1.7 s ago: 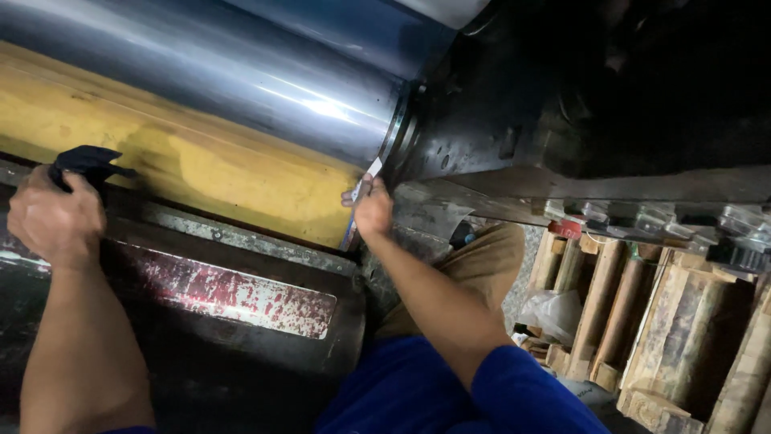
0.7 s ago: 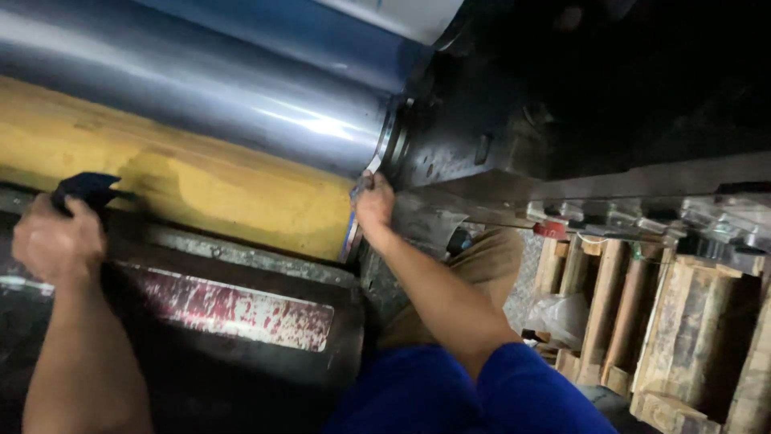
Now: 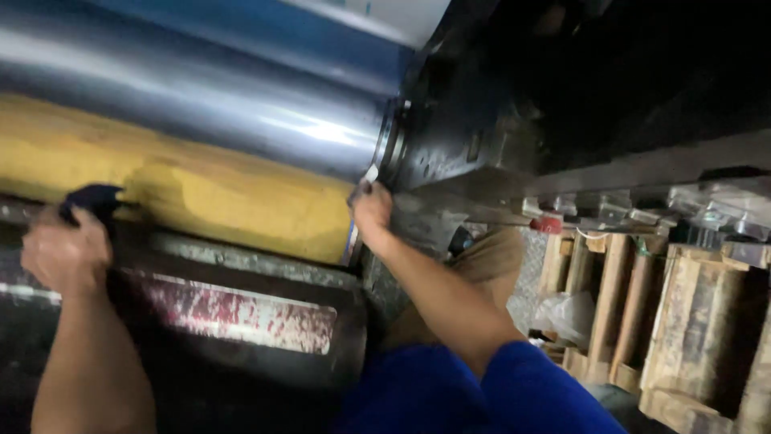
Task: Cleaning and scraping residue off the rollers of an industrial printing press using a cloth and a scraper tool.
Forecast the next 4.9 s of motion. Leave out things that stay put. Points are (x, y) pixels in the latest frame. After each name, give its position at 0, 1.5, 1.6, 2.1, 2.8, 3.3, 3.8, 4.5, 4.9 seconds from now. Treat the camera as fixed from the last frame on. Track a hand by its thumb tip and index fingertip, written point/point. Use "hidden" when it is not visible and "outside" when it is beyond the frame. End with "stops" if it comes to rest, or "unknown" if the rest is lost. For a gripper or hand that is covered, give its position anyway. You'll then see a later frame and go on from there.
dark cloth rag: (95, 203) (100, 211) (99, 210) (99, 206) (100, 208) (106, 207) (100, 207) (93, 201) (363, 216)
small metal scraper blade: (366, 183) (370, 189) (372, 179) (375, 178) (373, 178) (370, 199) (371, 190) (410, 230) (448, 261)
left hand: (79, 218)/(65, 218) (80, 226)/(69, 225) (82, 227)/(70, 226) (83, 220)/(66, 214) (80, 228)/(62, 230) (84, 232)/(73, 229) (82, 226)/(70, 223) (107, 211)/(79, 222) (356, 233)/(355, 230)
right hand: (364, 183)/(365, 191) (368, 184)/(369, 186) (365, 189)/(369, 187) (368, 175)/(371, 182) (369, 174)/(367, 172) (369, 191)/(367, 198) (368, 189)/(368, 193) (411, 233)/(413, 239) (449, 264)/(450, 277)

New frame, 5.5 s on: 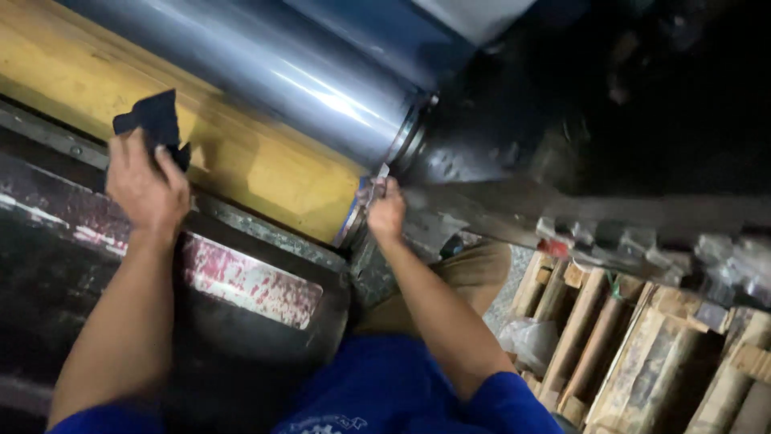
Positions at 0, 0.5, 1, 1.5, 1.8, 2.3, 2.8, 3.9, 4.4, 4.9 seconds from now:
dark cloth rag: (154, 125) (78, 116) (64, 100) (83, 123) (89, 116) (81, 122) (86, 122) (87, 123) (85, 119) (87, 117)
small metal scraper blade: (378, 183) (376, 178) (376, 163) (379, 173) (388, 162) (386, 163) (386, 165) (391, 158) (385, 157) (394, 151)
left hand: (148, 154)/(132, 138) (60, 127)/(39, 110) (61, 133)/(50, 121) (81, 156)/(62, 143) (74, 147)/(64, 162) (76, 141)/(58, 132) (72, 132)/(56, 120) (72, 129)/(69, 133) (69, 125)/(55, 124) (72, 137)/(69, 118)
right hand: (378, 180)/(378, 183) (377, 171)/(367, 180) (372, 177)/(373, 179) (379, 177)/(371, 185) (383, 169)/(375, 177) (382, 174)/(377, 174) (384, 170)/(382, 169) (391, 133)/(383, 136) (382, 143)/(379, 141) (385, 153)/(376, 159)

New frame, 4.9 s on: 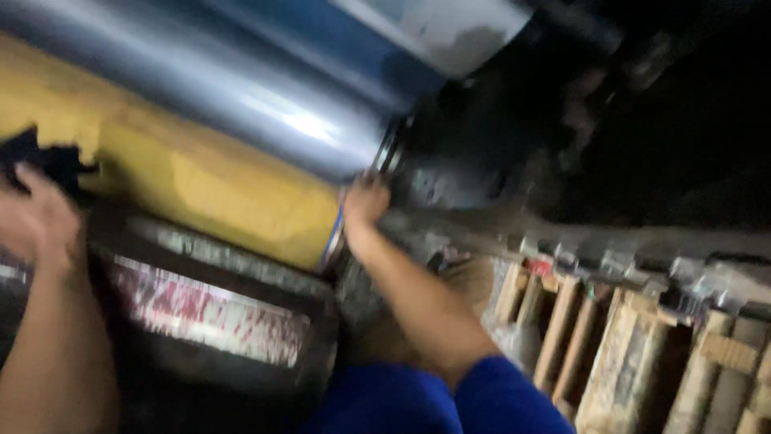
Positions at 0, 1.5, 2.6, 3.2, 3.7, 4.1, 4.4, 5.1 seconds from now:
dark cloth rag: (43, 162) (49, 169) (40, 170) (41, 166) (34, 167) (40, 183) (42, 170) (43, 166)
small metal scraper blade: (371, 176) (361, 193) (353, 194) (345, 195) (344, 195) (345, 205) (353, 192) (350, 187)
left hand: (26, 184)/(22, 165) (27, 159)/(8, 150) (17, 167)/outside (22, 185)/(3, 179) (10, 173)/(11, 180) (22, 190)/(18, 182) (34, 175)/(42, 196) (19, 174)/(3, 168)
right hand: (363, 179)/(354, 186) (362, 186)/(354, 195) (360, 177)/(356, 180) (356, 181)/(350, 186) (348, 196)/(343, 195) (353, 197)/(348, 198) (360, 199)/(354, 197) (361, 169)/(349, 177)

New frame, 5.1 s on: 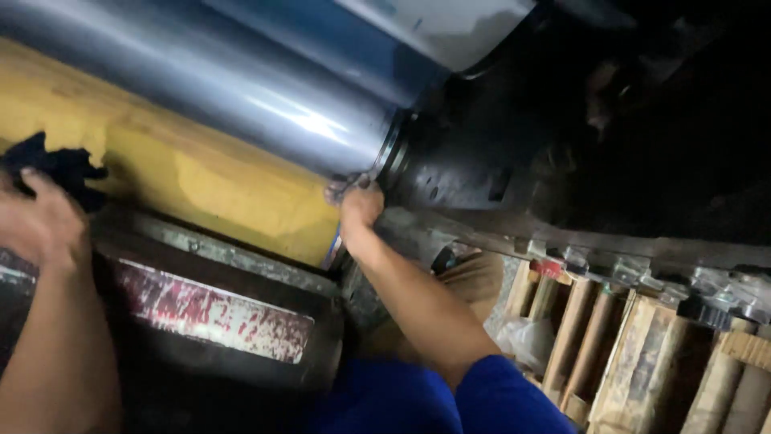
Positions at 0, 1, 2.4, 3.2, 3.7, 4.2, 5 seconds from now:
dark cloth rag: (52, 166) (50, 158) (53, 155) (47, 151) (61, 158) (52, 175) (43, 173)
small metal scraper blade: (357, 181) (363, 166) (367, 170) (355, 173) (357, 189) stops
left hand: (29, 175)/(13, 169) (26, 208)/(14, 190) (34, 181)/(23, 172) (23, 169)/(11, 170) (32, 181)/(15, 183) (34, 183)/(21, 183) (23, 182)/(7, 183)
right hand: (367, 163)/(355, 171) (360, 182)/(352, 184) (365, 168)/(359, 171) (361, 193)/(360, 190) (359, 188)/(356, 190) (370, 194)/(362, 189) (356, 196)/(353, 193)

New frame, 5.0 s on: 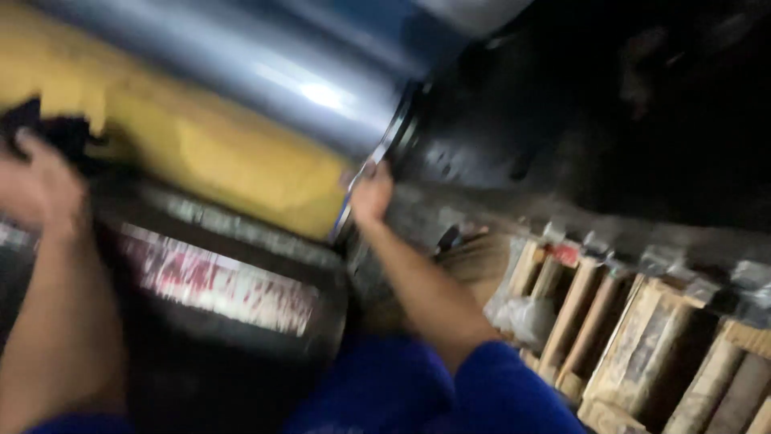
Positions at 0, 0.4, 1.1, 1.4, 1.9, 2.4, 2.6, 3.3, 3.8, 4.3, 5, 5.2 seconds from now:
dark cloth rag: (51, 130) (71, 125) (68, 122) (65, 121) (66, 115) (66, 120) (67, 123) (71, 124) (66, 125) (67, 126) (69, 130) (76, 128)
small metal scraper blade: (367, 166) (373, 187) (377, 163) (376, 158) (377, 155) (380, 157) (383, 160) (381, 158) (381, 156) (377, 164) (374, 166) (382, 149)
left hand: (30, 139)/(14, 139) (42, 135)/(17, 122) (36, 126)/(30, 139) (34, 124)/(38, 139) (50, 132)/(48, 139) unknown
right hand: (368, 171)/(365, 168) (374, 185)/(380, 185) (377, 161)/(384, 163) (375, 159)/(382, 161) (373, 160)/(382, 160) (376, 162)/(381, 154) (377, 164)/(388, 159) (378, 158)/(384, 161) (378, 162)/(383, 160) (374, 173)/(382, 165) (375, 160)/(373, 162) (379, 159)/(376, 156)

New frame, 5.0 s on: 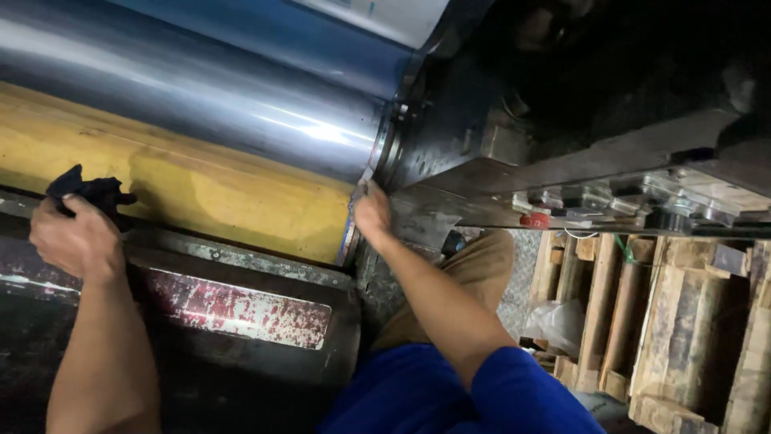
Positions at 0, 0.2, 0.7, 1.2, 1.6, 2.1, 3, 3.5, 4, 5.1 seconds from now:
small metal scraper blade: (361, 186) (367, 170) (360, 188) (356, 209) (352, 192) (353, 195) (355, 191) (355, 199) (362, 212) (367, 172)
right hand: (361, 179)/(360, 183) (366, 179)/(363, 178) (360, 187)/(358, 191) (358, 197)/(356, 199) (356, 199)/(353, 202) (358, 201)/(355, 201) (358, 192)/(356, 194) (358, 194)/(355, 193) (370, 201)/(369, 206) (364, 154)/(363, 159)

